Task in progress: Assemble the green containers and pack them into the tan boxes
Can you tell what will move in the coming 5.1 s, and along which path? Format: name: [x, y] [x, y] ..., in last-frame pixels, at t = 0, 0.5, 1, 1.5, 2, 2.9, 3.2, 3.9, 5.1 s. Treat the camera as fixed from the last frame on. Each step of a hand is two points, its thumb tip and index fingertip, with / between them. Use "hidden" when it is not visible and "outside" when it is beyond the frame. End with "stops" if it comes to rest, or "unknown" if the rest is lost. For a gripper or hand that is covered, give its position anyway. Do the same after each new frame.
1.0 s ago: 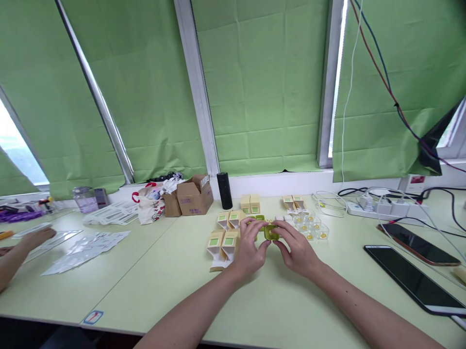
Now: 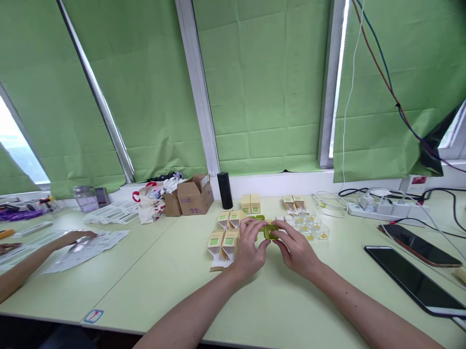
green container lid: [270, 232] [270, 232] [270, 231] [271, 229] [270, 230] [273, 234] [272, 235] [261, 225] [261, 225]
left hand: [267, 239]/[270, 225] [267, 239]/[270, 225] [268, 237]/[269, 223] [269, 235]/[267, 223] [265, 227]/[264, 229] [271, 242]/[271, 223] [273, 244]/[275, 227] [265, 232]/[259, 219] [261, 229]/[260, 219]
right hand: [279, 239]/[269, 234] [280, 239]/[268, 234] [279, 238]/[268, 230] [278, 238]/[271, 223] [279, 240]/[271, 224] [279, 235]/[271, 224] [279, 233]/[273, 226] [287, 233]/[280, 227] [287, 222]/[282, 224]

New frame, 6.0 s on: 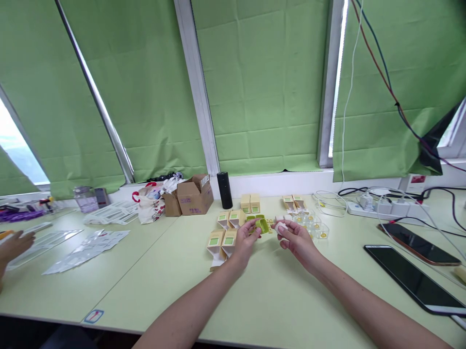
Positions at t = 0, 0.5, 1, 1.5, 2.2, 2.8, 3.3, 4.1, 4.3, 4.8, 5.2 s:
small white insert: [281, 228] [276, 228] [275, 231] [275, 232] [277, 229] [273, 232] stops
left hand: [264, 228]/[262, 220] [267, 229]/[263, 221] [270, 232]/[266, 223] [273, 235]/[267, 228] [273, 236]/[265, 216] [269, 237]/[268, 217] [268, 230]/[266, 217] [272, 230]/[270, 219] [273, 231]/[270, 221] [272, 232]/[269, 224] [278, 238]/[272, 225]
right hand: [277, 227]/[277, 225] [277, 229]/[274, 224] [275, 231]/[271, 228] [274, 231]/[271, 231] [275, 228]/[272, 222] [272, 232]/[273, 230] [271, 239]/[268, 226] [274, 238]/[265, 228] stops

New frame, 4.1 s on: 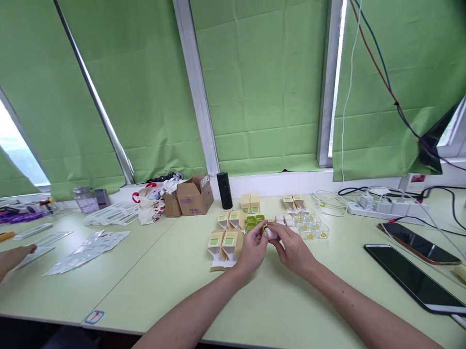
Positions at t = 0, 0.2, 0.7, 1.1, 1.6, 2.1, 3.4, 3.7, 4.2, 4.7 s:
left hand: [272, 231]/[270, 220] [272, 231]/[270, 221] [272, 232]/[269, 225] [277, 238]/[272, 225] [276, 235]/[272, 227] [276, 234]/[272, 227] [274, 234]/[270, 224] [266, 227]/[265, 220] [265, 237]/[271, 223] [269, 239]/[272, 224]
right hand: [274, 238]/[265, 228] [275, 237]/[265, 227] [274, 238]/[265, 229] [275, 239]/[268, 227] [275, 239]/[267, 229] [274, 238]/[267, 230] [276, 239]/[268, 226] [275, 233]/[273, 224] [278, 226]/[275, 224] [277, 225]/[275, 235]

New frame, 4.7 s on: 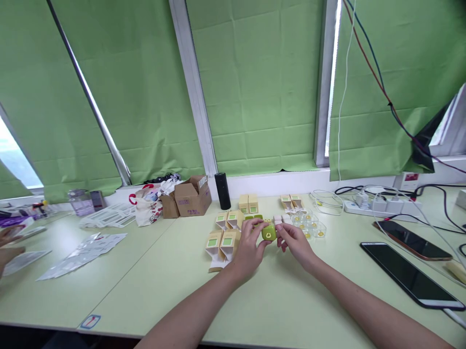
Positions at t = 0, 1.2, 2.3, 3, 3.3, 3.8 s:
green container lid: [269, 233] [256, 223] [258, 222] stops
clear container with yellow mark: hidden [281, 240] [274, 229] [275, 230] [273, 232] [271, 235]
left hand: [267, 239]/[270, 224] [257, 221]/[259, 229] [253, 219]/[257, 226] [253, 219]/[257, 227] [256, 221]/[259, 227] [261, 225]/[263, 227]
right hand: [275, 225]/[273, 235] [292, 246]/[285, 244] [278, 229]/[272, 226] [281, 229]/[274, 220] [275, 239]/[273, 222] [272, 239]/[271, 224]

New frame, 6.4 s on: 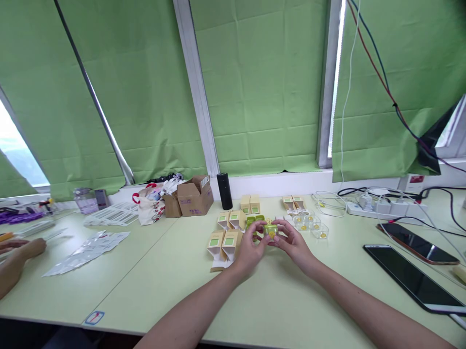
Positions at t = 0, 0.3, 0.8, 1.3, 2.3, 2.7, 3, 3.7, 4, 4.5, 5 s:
green container lid: [270, 230] [271, 228] [275, 225] [272, 227] [272, 243] stops
clear container with yellow mark: [271, 235] [272, 232] [279, 227] [277, 228] [274, 252] stops
tan box with green label: [288, 203] [288, 203] [288, 203] [288, 203] [288, 203] [288, 203] [288, 203] [288, 203] [287, 202] [281, 195] [265, 201]
left hand: [272, 234]/[268, 225] [272, 234]/[266, 223] [269, 233]/[267, 225] [270, 233]/[265, 224] [273, 254]/[274, 238] [274, 255]/[275, 242] [274, 256]/[275, 243] [272, 244]/[272, 235] [267, 237]/[269, 233] [265, 235]/[268, 232] [263, 223]/[266, 218]
right hand: [274, 236]/[272, 225] [276, 234]/[273, 222] [284, 227]/[276, 217] [283, 229]/[279, 218] [288, 236]/[284, 222] [286, 234]/[283, 223] [285, 235]/[283, 223] [286, 222]/[282, 217] [285, 209]/[285, 213] [283, 202]/[278, 202] [278, 229]/[267, 219]

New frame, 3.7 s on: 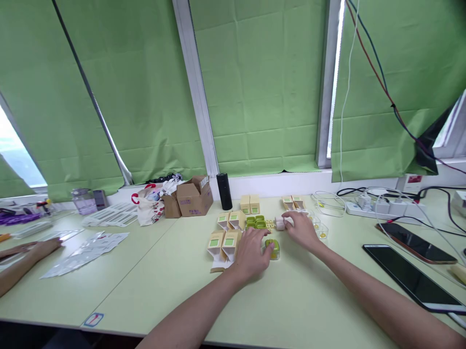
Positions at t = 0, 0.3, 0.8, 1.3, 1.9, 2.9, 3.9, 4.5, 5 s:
tan box with green label: [287, 202] [287, 203] [281, 195] [266, 202] [261, 215] [275, 236] [266, 217] [270, 225] [273, 225]
left hand: [272, 245]/[272, 235] [267, 237]/[269, 234] [265, 236]/[268, 232] [264, 223]/[266, 218] [265, 226]/[260, 219] [259, 240]/[267, 236] [263, 230]/[252, 214] [260, 225]/[255, 219] [265, 232]/[260, 219]
right hand: [286, 222]/[281, 218] [285, 210]/[284, 213] [283, 202]/[278, 202] [278, 230]/[267, 220] [284, 237]/[277, 236] [288, 228]/[282, 224] [286, 235]/[281, 222] [282, 238]/[273, 224] [284, 233]/[277, 222]

